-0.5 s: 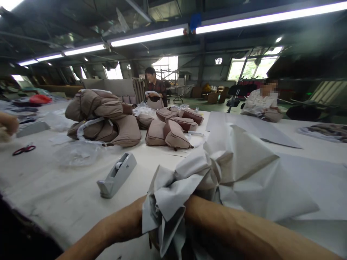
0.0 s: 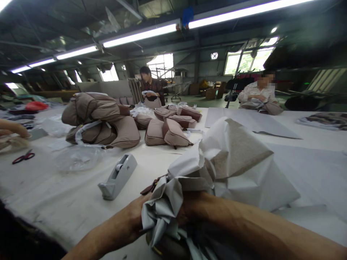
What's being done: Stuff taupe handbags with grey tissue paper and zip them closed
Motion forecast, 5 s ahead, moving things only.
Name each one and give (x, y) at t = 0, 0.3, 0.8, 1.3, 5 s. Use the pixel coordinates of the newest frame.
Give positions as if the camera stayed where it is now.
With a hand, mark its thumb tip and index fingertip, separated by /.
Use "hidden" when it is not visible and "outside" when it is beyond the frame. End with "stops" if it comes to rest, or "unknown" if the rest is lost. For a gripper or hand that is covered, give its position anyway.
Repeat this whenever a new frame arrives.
taupe handbag with wrapped handle: (182, 240) (180, 241) (178, 244) (173, 246) (146, 234)
crumpled grey tissue paper: hidden hidden (228, 182) (223, 189) (198, 184)

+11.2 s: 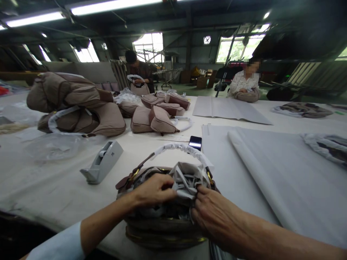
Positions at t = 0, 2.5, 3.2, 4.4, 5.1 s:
taupe handbag with wrapped handle: (165, 220) (166, 214) (171, 211) (175, 204) (176, 206)
crumpled grey tissue paper: (182, 184) (163, 191) (169, 189) (167, 180) (162, 184)
left hand: (174, 183)/(174, 183) (136, 200)/(130, 199) (143, 195)/(146, 197) (205, 194)/(206, 181) (219, 185)/(210, 192)

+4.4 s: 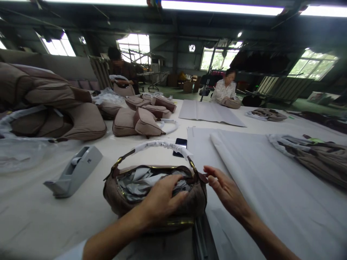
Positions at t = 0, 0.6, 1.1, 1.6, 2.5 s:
taupe handbag with wrapped handle: (156, 208) (157, 210) (153, 209) (145, 216) (140, 207)
crumpled grey tissue paper: (149, 184) (143, 188) (137, 187) (133, 188) (130, 184)
left hand: (185, 194)/(187, 182) (198, 184)/(190, 192) (179, 193)/(174, 202) unknown
right hand: (210, 177)/(205, 167) (200, 186)/(199, 179) (194, 190)/(196, 183) (182, 204)/(175, 198) unknown

